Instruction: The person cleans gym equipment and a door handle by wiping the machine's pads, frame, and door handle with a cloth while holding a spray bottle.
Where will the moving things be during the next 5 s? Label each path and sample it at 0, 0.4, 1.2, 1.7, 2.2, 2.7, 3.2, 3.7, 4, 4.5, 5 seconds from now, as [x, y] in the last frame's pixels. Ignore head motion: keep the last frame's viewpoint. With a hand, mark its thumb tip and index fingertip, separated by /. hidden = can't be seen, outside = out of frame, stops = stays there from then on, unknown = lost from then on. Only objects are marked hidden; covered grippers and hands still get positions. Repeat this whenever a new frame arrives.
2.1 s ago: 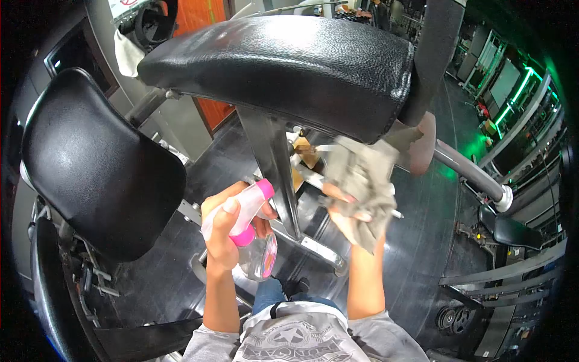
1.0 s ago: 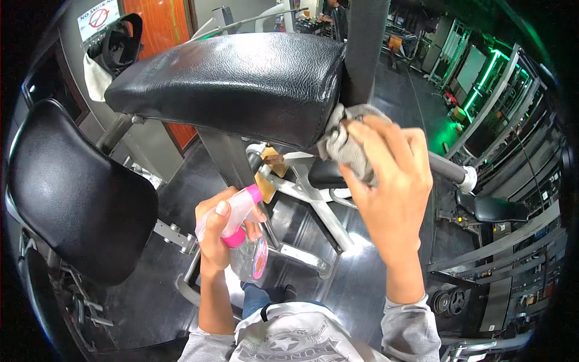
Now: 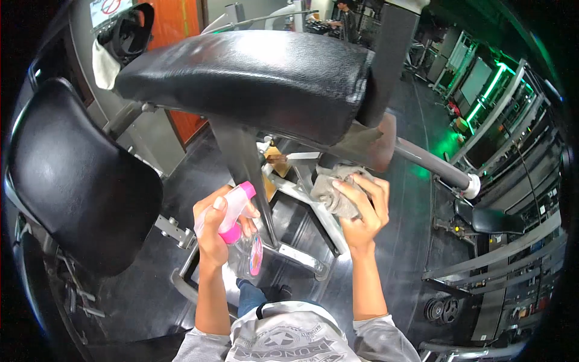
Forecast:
clear spray bottle with pink nozzle: [235, 235] [209, 210] [162, 195] [158, 203] [157, 202] [160, 202] [184, 220] [203, 238] [203, 242] [203, 246] [199, 253]
grey cleaning cloth: [338, 190] [288, 202] [230, 151] [212, 146] [211, 151] [235, 156] [246, 164] [238, 178] [244, 207] [221, 166] [232, 183]
left hand: [216, 198]/[248, 206] [193, 172]/[216, 181] [151, 165]/[175, 173] [152, 179]/[170, 186] [154, 181]/[171, 186] [158, 179]/[173, 185] [183, 199]/[196, 206] [200, 216]/[213, 221] [198, 219]/[214, 227] [194, 222]/[210, 231] [188, 230]/[205, 235]
right hand: [335, 195]/[336, 180] [294, 198]/[292, 181] [239, 163]/[223, 144] [223, 159]/[203, 138] [222, 159]/[202, 141] [244, 169]/[225, 152] [247, 173]/[236, 161] [243, 183]/[232, 171] [255, 214]/[241, 199] [227, 183]/[225, 171] [238, 203]/[236, 200]

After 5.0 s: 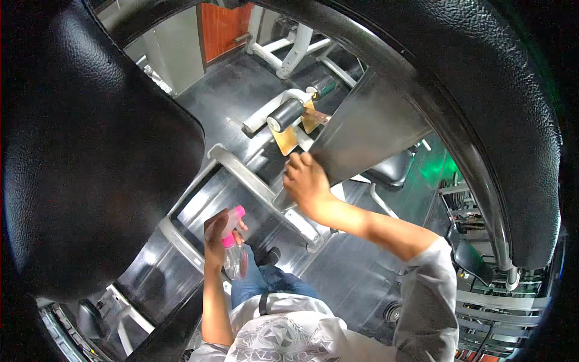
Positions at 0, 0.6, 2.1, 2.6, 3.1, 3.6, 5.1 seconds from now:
clear spray bottle with pink nozzle: [231, 243] [241, 247] [239, 253] [239, 256] [244, 284] outside outside
grey cleaning cloth: [306, 162] [303, 181] hidden hidden [288, 213] [317, 280] hidden
left hand: [220, 212]/[239, 215] [233, 215]/[250, 223] [231, 223]/[247, 231] [231, 227]/[248, 233] [227, 259]/[247, 252] outside/[275, 334] unknown
right hand: [295, 184]/[293, 177] [311, 196]/[297, 186] [280, 188]/[281, 185] [286, 187]/[286, 178] [292, 217]/[287, 190] [315, 294]/[303, 242] unknown

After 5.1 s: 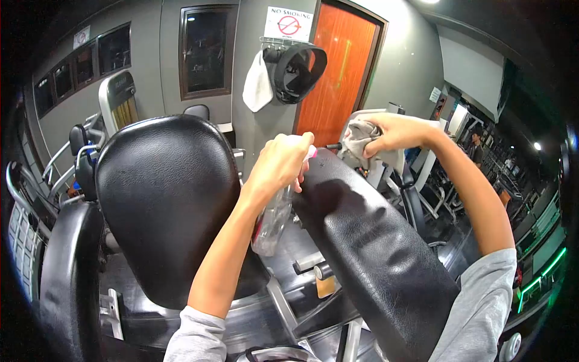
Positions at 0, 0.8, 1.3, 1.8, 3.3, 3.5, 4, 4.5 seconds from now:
clear spray bottle with pink nozzle: [279, 204] [268, 192] [260, 203] [265, 205] [266, 217] [264, 217] [268, 229] [262, 227]
grey cleaning cloth: [362, 140] [330, 160] [295, 149] [286, 149] [360, 175] [389, 200] [355, 185] [351, 216]
left hand: [312, 135]/[306, 159] [289, 132]/[298, 170] [274, 142]/[282, 173] [287, 144]/[289, 178] [302, 148]/[303, 188] [299, 148]/[300, 189] [312, 160]/[310, 199] [305, 154]/[300, 201]
right hand: [369, 153]/[354, 133] [336, 167]/[321, 156] [304, 152]/[288, 138] [295, 156]/[282, 142] [364, 183]/[354, 161] [390, 208]/[377, 187] [359, 196]/[353, 171] [351, 229]/[345, 206]

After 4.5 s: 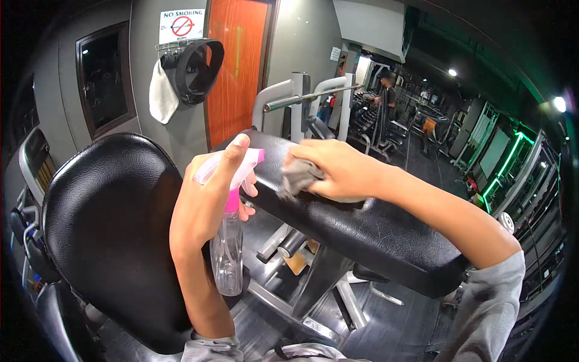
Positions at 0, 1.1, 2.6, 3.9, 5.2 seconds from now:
clear spray bottle with pink nozzle: [229, 217] [253, 249] [345, 316] [388, 319] [397, 349]
grey cleaning cloth: [301, 177] [370, 190] [382, 201] [414, 202] [426, 203]
left hand: [245, 128]/[252, 179] [263, 164]/[279, 208] [340, 256]/[337, 255] [398, 277]/[383, 274] [409, 328]/[391, 315]
right hand: [306, 189]/[292, 170] [386, 193]/[356, 179] [394, 210]/[372, 200] [418, 209]/[404, 198] [432, 206]/[425, 189]

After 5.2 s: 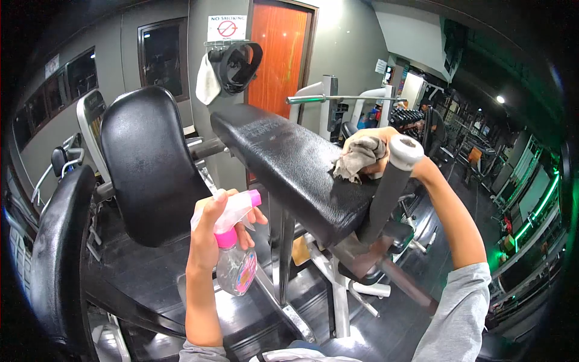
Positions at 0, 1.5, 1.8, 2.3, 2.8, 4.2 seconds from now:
clear spray bottle with pink nozzle: [231, 244] [274, 319] [281, 315] [310, 312] [346, 279] [344, 291]
grey cleaning cloth: [358, 158] [352, 245] [367, 221] [398, 197] [398, 202] [384, 201]
left hand: [214, 186]/[247, 214] [270, 284]/[285, 284] [281, 279]/[294, 280] [306, 275]/[317, 265] [334, 222]/[354, 233] [344, 244]/[340, 257]
right hand: [367, 164]/[354, 143] [365, 238]/[351, 233] [380, 217]/[371, 207] [409, 194]/[405, 192] [393, 199]/[404, 195] [384, 203]/[390, 196]

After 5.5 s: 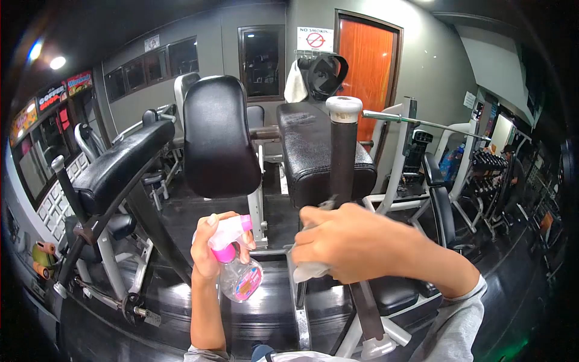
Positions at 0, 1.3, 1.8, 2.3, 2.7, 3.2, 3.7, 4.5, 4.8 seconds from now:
clear spray bottle with pink nozzle: [231, 260] [266, 278] [273, 281] [246, 303] [239, 345] outside outside outside outside
grey cleaning cloth: [309, 262] [386, 225] [364, 256] [384, 317] [387, 273] [339, 248] [342, 338] [369, 330] [377, 286]
left hand: [207, 211]/[243, 236] [250, 227]/[285, 247] [262, 231]/[293, 254] [230, 254]/[269, 276] [219, 301]/[262, 318] [222, 326]/[268, 335] [205, 323]/[249, 337] outside/[292, 356] outside
right hand: [327, 261]/[316, 256] [383, 228]/[386, 206] [364, 271]/[359, 251] [397, 324]/[363, 318] [378, 281]/[369, 268] [352, 263]/[340, 245] [367, 350]/[360, 327] [367, 323]/[373, 300] [369, 295]/[368, 280]

